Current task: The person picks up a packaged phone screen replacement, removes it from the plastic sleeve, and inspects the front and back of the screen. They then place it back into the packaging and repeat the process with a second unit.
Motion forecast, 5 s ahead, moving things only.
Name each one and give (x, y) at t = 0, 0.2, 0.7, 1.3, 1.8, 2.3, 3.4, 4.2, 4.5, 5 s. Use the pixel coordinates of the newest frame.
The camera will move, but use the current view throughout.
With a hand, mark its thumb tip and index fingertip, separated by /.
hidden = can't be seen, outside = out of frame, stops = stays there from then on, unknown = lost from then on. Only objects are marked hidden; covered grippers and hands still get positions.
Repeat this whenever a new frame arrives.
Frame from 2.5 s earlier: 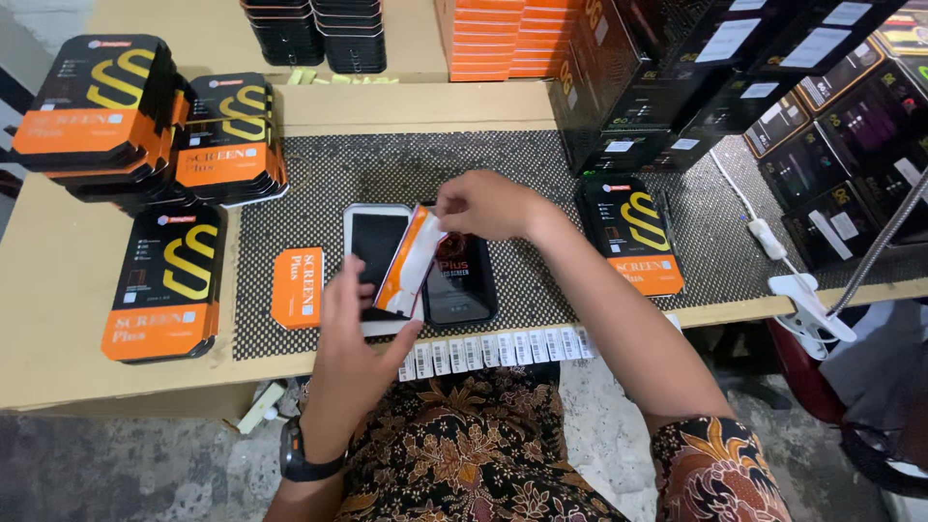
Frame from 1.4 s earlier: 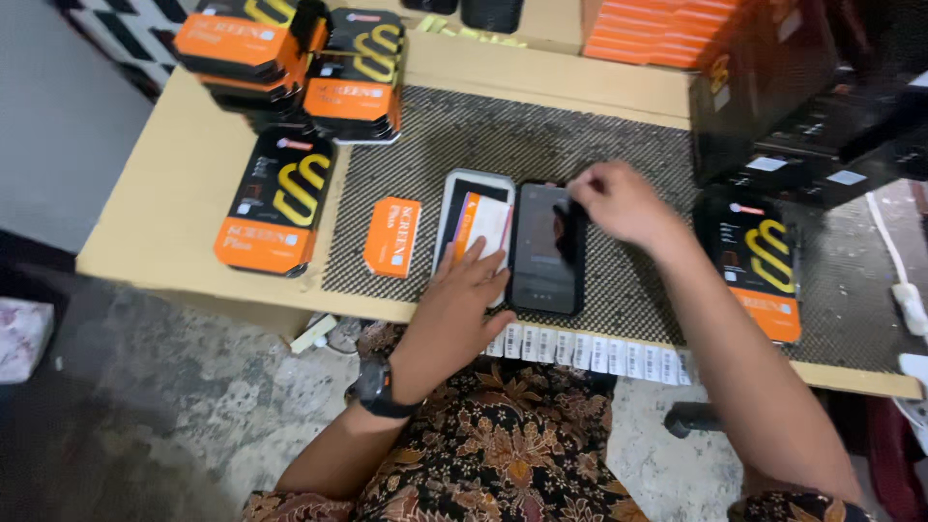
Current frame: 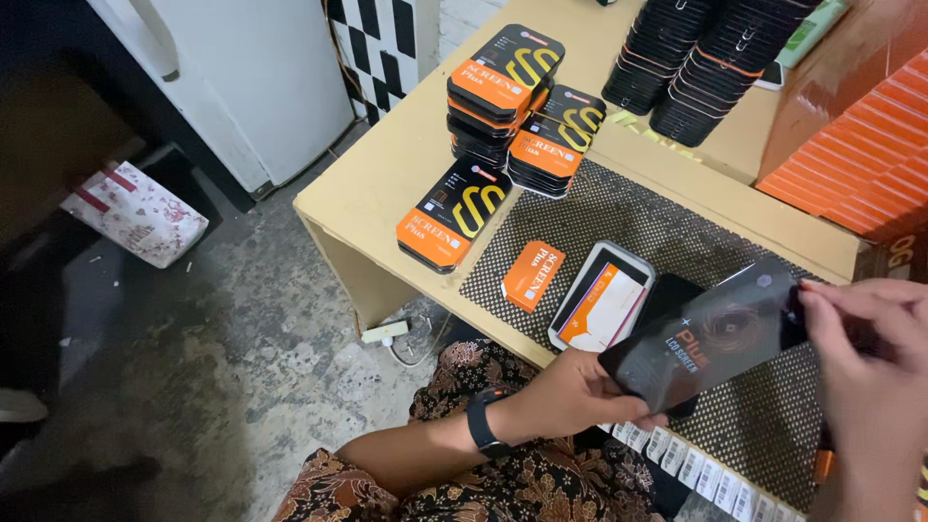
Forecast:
phone replacement screen with orange back: (703, 336) (703, 351) (675, 304) (756, 419) (721, 413) (719, 423) (832, 433) (858, 429) (850, 417) (831, 406)
clear printed protective film: (703, 336) (694, 350) (673, 417) (724, 491) (683, 483) (675, 487) (718, 520) (734, 518) (730, 502) (725, 492)
left hand: (648, 420)/(663, 410) (652, 435)/(667, 421) (620, 392)/(613, 398) (633, 420)/(635, 418) (609, 402)/(645, 379) (608, 404)/(633, 402) (642, 364)/(652, 338) (656, 360)/(650, 349) (649, 349)/(649, 342) (639, 355)/(657, 334)
right hand: (812, 297)/(818, 293) (773, 325)/(789, 329) (753, 504)/(750, 496) outside outside outside outside outside outside outside

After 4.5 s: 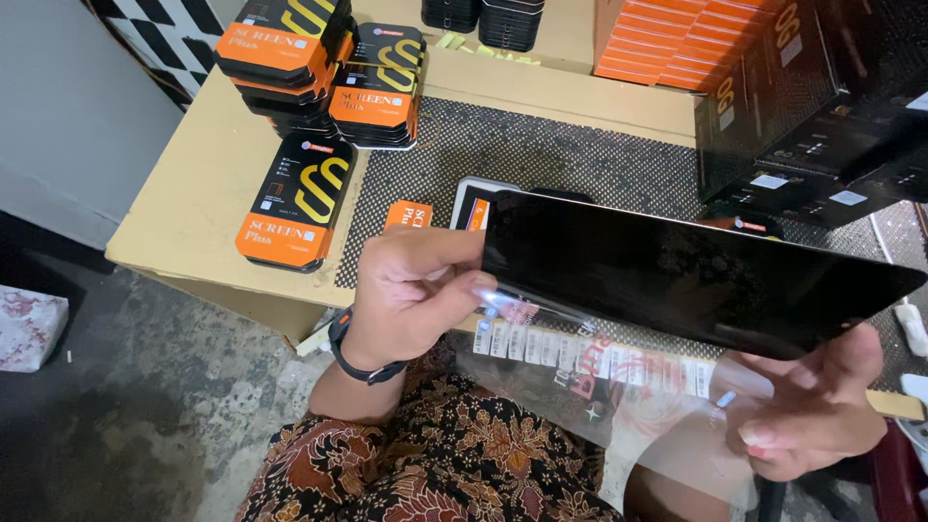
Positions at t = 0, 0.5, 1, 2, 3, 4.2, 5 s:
phone replacement screen with orange back: (689, 273) (670, 269) (661, 267) (651, 260) (647, 272) (617, 263) (623, 292)
clear printed protective film: (616, 389) (607, 382) (605, 376) (615, 362) (599, 365) (614, 277) (623, 292)
left hand: (489, 284)/(494, 275) (487, 292)/(498, 264) (488, 296)/(490, 283) (498, 295)/(511, 277) (488, 295)/(508, 271) (500, 279)/(520, 249) (513, 288)/(541, 255)
right hand: (762, 411)/(756, 436) (754, 425)/(746, 415) (728, 418)/(739, 406) (758, 393)/(745, 385) (750, 413)/(731, 391) (723, 321)/(723, 319) (726, 321)/(742, 313)

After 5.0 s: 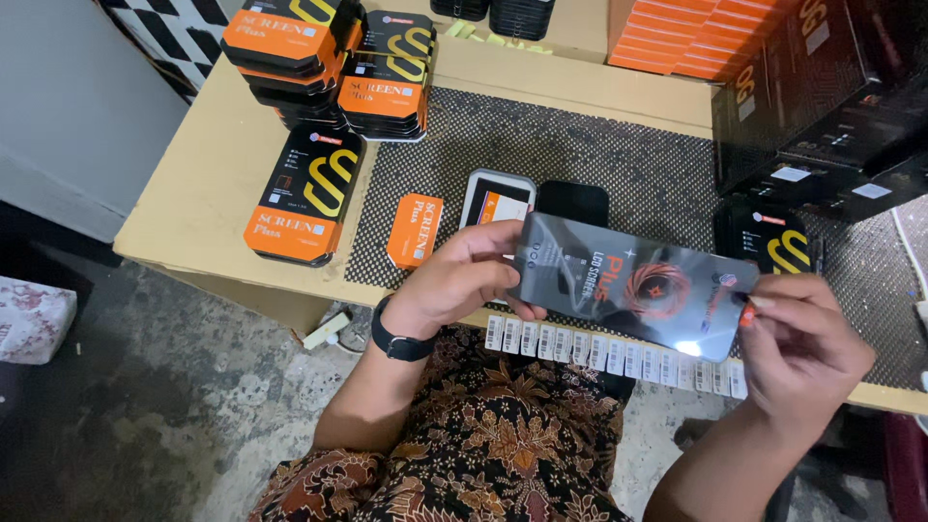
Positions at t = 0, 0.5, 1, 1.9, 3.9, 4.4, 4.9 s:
phone replacement screen with orange back: (635, 286) (603, 302) (566, 283) (606, 298) (645, 299) (611, 133) (636, 138)
clear printed protective film: (635, 286) (603, 302) (566, 283) (606, 298) (683, 363) (611, 133) (636, 138)
left hand: (522, 281)/(551, 247) (525, 247)/(513, 277) (530, 243)/(489, 266) (535, 222)/(481, 251) (505, 242)/(439, 282) (497, 179)/(509, 201) (554, 237)/(557, 210)
right hand: (741, 315)/(757, 307) (707, 350)/(708, 339) (736, 381)/(707, 369) (715, 351)/(711, 338) unknown

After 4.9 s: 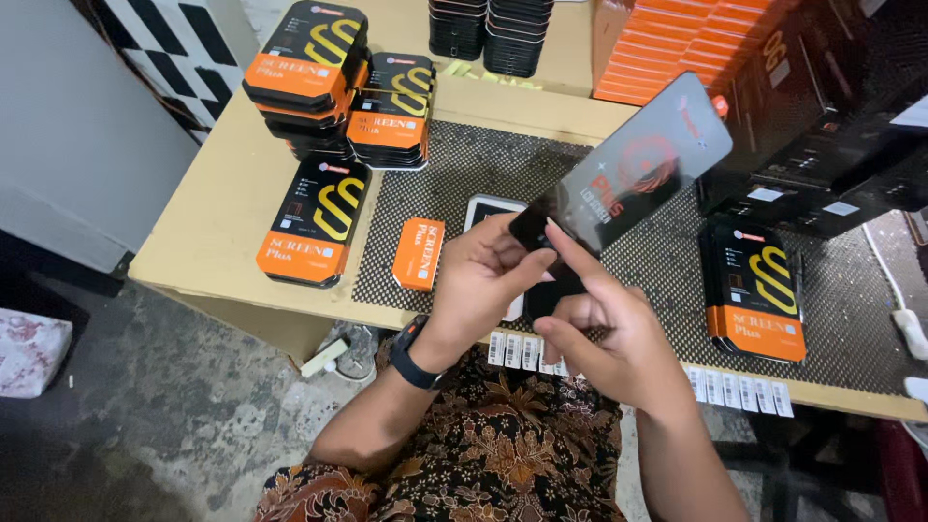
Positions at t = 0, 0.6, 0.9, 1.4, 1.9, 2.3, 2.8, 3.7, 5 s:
phone replacement screen with orange back: (621, 171) (625, 220) (615, 208) (617, 220) (621, 228) (639, 245) (670, 244) (705, 239) (617, 216)
clear printed protective film: (621, 171) (625, 220) (615, 208) (617, 220) (621, 228) (639, 245) (670, 244) (705, 239) hidden
left hand: (551, 261)/(552, 236) (558, 289)/(555, 246) (556, 287)/(548, 261) (595, 312)/(571, 297) (596, 324)/(567, 305) (642, 287)/(630, 237) (647, 240)/(660, 252) (651, 297)/(648, 219) (594, 316)/(654, 246)
right hand: (543, 332)/(554, 238) (675, 232)/(681, 158) (689, 271)/(681, 243) (605, 273)/(606, 262) (626, 284)/(613, 274) (617, 307)/(618, 290) (631, 315)/(635, 288) (655, 311)/(663, 292) (584, 381)/(588, 372)

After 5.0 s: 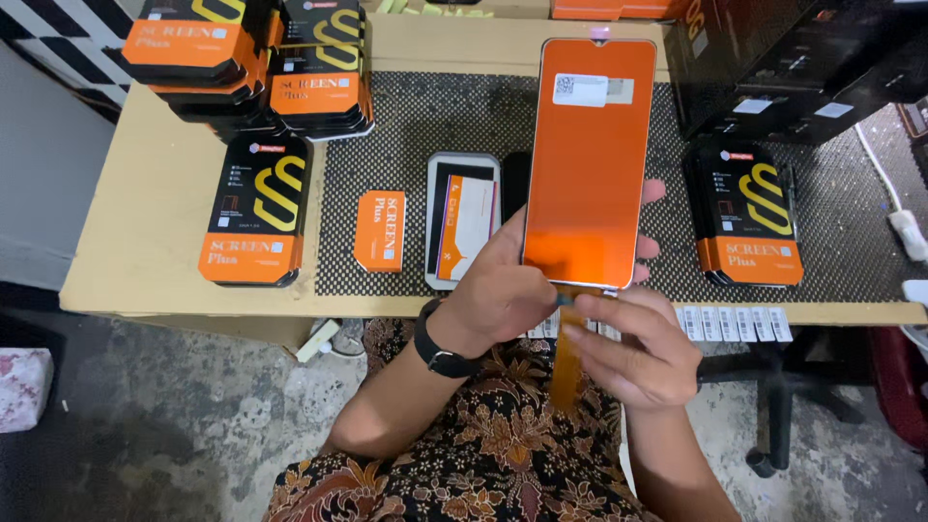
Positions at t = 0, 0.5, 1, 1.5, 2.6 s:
phone replacement screen with orange back: (589, 162) (560, 127) (545, 107) (549, 117) (569, 162)
left hand: (572, 285)/(633, 192) (560, 267)/(607, 156) (535, 252)/(590, 137) (543, 246)/(595, 141) (585, 294)/(620, 221)
right hand: (572, 346)/(576, 337) (546, 391)/(543, 378) (543, 423)/(556, 395) (557, 380)/(566, 353) (613, 374)/(642, 318)

